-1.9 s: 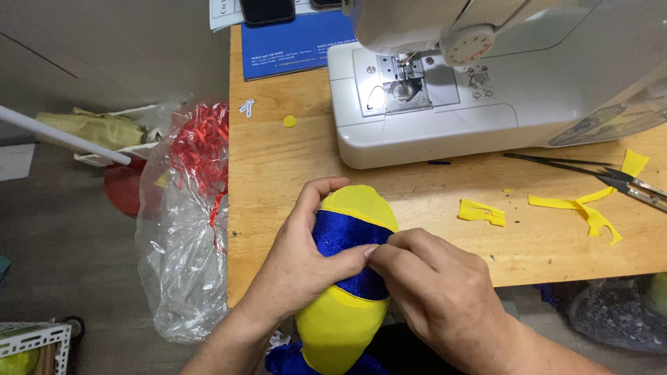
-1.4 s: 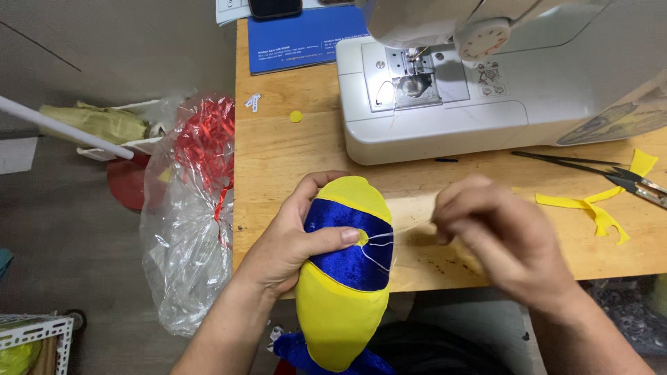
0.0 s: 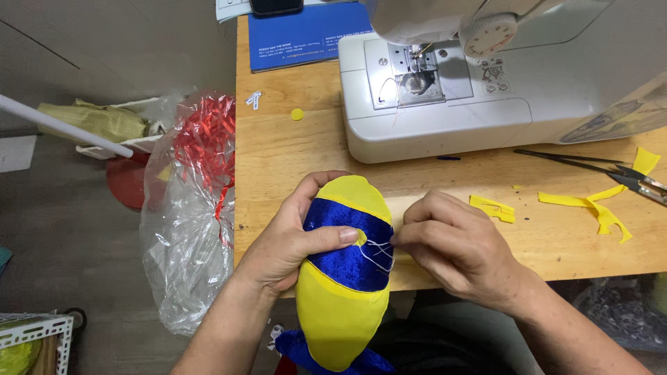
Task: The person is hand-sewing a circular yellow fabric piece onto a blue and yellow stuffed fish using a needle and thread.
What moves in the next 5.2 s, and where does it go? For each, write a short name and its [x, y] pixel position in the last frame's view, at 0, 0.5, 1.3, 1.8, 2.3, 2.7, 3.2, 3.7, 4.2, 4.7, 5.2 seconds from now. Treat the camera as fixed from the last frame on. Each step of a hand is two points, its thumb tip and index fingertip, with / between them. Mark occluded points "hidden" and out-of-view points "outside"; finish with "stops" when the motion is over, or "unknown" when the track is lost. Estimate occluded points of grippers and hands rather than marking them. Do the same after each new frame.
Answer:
blue and yellow stuffed fish: [343, 278] [343, 278] [343, 280] [341, 282] [343, 284] [348, 285] [356, 295] stops
sewing needle with white thread: [390, 245] [389, 272] [552, 277] [598, 254] [626, 241] [614, 217] [443, 255] [407, 270] [402, 267] stops
left hand: [354, 236]/[348, 181] [354, 236]/[348, 181] [354, 237]/[348, 183] [353, 236]/[347, 182] [356, 235]/[351, 177] [376, 265]/[320, 170] [399, 275]/[398, 187] [383, 258]/[383, 193] [379, 259]/[378, 193] [384, 262]/[381, 193] [386, 264]/[383, 194]
right hand: [406, 242]/[396, 242] [403, 270]/[393, 271] [532, 278]/[524, 287] unknown

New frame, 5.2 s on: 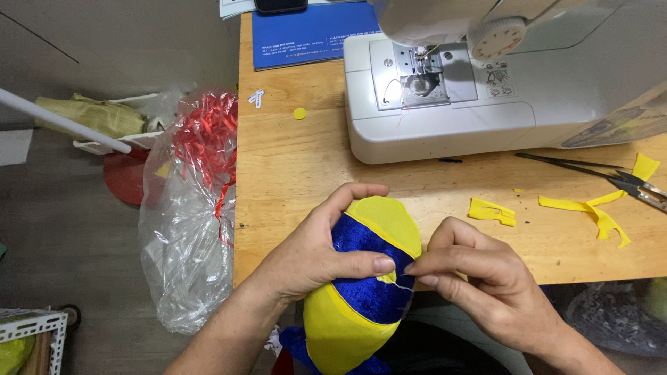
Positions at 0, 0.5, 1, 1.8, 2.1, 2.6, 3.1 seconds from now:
sewing needle with white thread: [402, 274] [402, 273] [403, 272] [399, 264] [393, 264] [462, 236] [407, 260]
left hand: [389, 265]/[386, 196] [392, 264]/[388, 195] [392, 263]/[388, 194] [398, 250]/[384, 194] [399, 253]/[385, 194] [377, 247]/[376, 192] [378, 244]/[376, 191]
right hand: [428, 279]/[407, 273] [423, 279]/[406, 274] [431, 276]/[408, 270] [410, 284]/[400, 260] [406, 270]/[394, 255] [487, 231]/[489, 231] [425, 257]/[415, 258]

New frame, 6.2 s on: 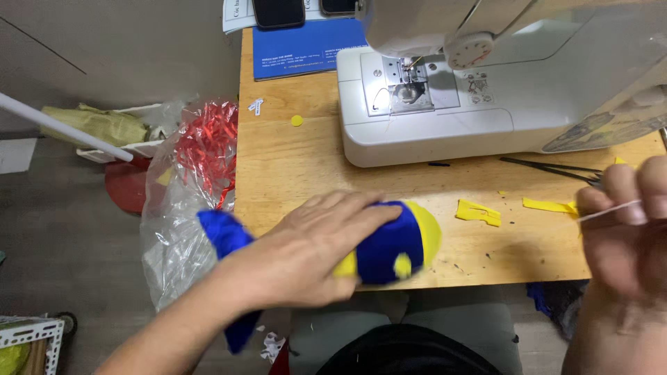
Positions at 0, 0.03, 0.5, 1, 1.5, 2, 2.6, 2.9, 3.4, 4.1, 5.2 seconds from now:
blue and yellow stuffed fish: [328, 255] [329, 249] [339, 222] [340, 226] [348, 221] [346, 223] [346, 226] [346, 225] [345, 226] [337, 227] [346, 232]
sewing needle with white thread: [641, 204] [637, 205] [532, 213] [625, 255] [433, 239] [428, 232] [427, 234] [425, 235] [430, 233] [420, 230] [432, 233]
left hand: [354, 286]/[393, 218] [361, 275]/[394, 214] [350, 231]/[412, 231] [370, 232]/[408, 214] [385, 224]/[416, 214] [386, 229]/[415, 217] [390, 232]/[416, 220] [392, 230]/[417, 220] [396, 234]/[419, 222] [399, 238]/[418, 228] [363, 259]/[412, 219]
right hand: outside/[665, 226] outside/[665, 226] [551, 225]/[553, 217] outside [449, 246]/[439, 233] [450, 244]/[437, 231] [442, 244]/[434, 235] [437, 243]/[430, 240] [434, 241]/[436, 234] [428, 237]/[421, 241] [455, 235]/[445, 227]

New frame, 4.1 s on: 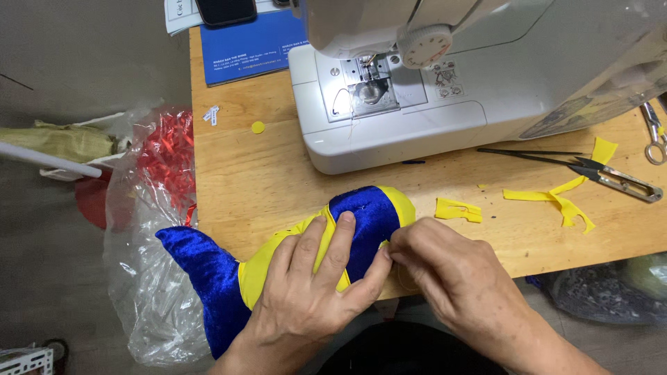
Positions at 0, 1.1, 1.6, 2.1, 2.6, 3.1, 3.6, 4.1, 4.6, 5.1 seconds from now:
blue and yellow stuffed fish: [297, 256] [310, 258] [309, 258] [304, 265] [305, 268] stops
sewing needle with white thread: [390, 248] [402, 253] [418, 285] [580, 243] [638, 257] [414, 276] [412, 280] stops
left hand: [367, 261]/[386, 248] [333, 283]/[379, 240] [331, 281]/[379, 238] [334, 273]/[385, 251] [354, 270]/[388, 258] [388, 289]/[403, 284] [383, 287]/[396, 282] stops
right hand: [398, 256]/[392, 259] [426, 253]/[415, 245] [436, 309]/[407, 277] [618, 243]/[610, 248] outside [452, 269]/[421, 263] [443, 282]/[423, 274] [437, 285]/[425, 277] [435, 283]/[420, 277] [426, 282]/[416, 280]

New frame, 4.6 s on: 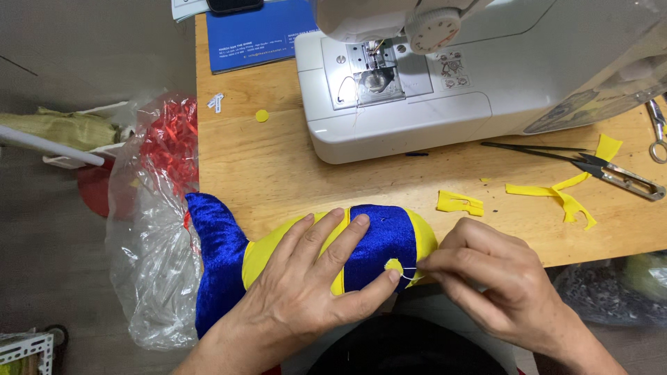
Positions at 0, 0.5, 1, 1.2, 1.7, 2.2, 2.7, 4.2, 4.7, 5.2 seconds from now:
sewing needle with white thread: [411, 269] [411, 269] [410, 266] [409, 265] [400, 259] [433, 232] [437, 243] [492, 264] [619, 221] [625, 187]
left hand: [381, 275]/[397, 268] [383, 274]/[397, 270] [375, 274]/[395, 267] [373, 273]/[394, 266] [369, 270]/[393, 265] [367, 265]/[395, 266] [339, 257]/[388, 256] stops
right hand: [434, 271]/[420, 265] [426, 270]/[416, 268] [425, 267]/[415, 267] [424, 265]/[415, 264] [415, 273]/[399, 257] [467, 246]/[459, 246] [449, 243]/[442, 242] [507, 277]/[503, 273] [636, 237]/[633, 225] [647, 188]/[647, 185]

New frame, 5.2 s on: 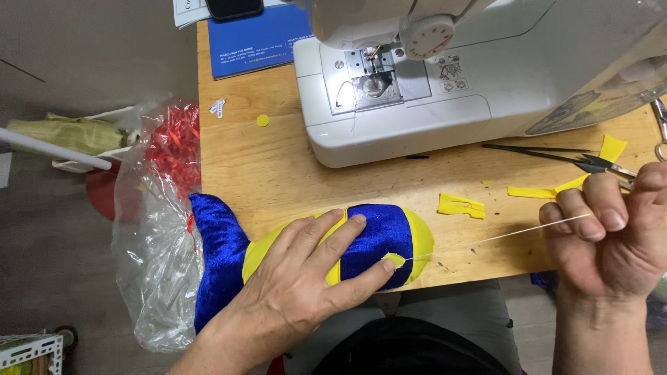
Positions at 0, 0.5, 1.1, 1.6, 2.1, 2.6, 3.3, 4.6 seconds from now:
blue and yellow stuffed fish: [311, 253] [310, 255] [301, 245] stops
sewing needle with white thread: [628, 187] [640, 224] [403, 261] [394, 260] stops
left hand: [340, 262]/[388, 264] [377, 282]/[396, 272] [362, 283]/[377, 276] [363, 278]/[377, 272] [360, 279]/[376, 271] [366, 279]/[378, 273] [365, 279]/[376, 271] [358, 275]/[377, 270]
right hand: [651, 189]/[650, 185] [658, 220]/[665, 215] [437, 263]/[407, 256] [423, 256]/[402, 251] [419, 256]/[402, 255] [416, 260]/[399, 259] [412, 260]/[396, 259] [411, 259]/[393, 261]

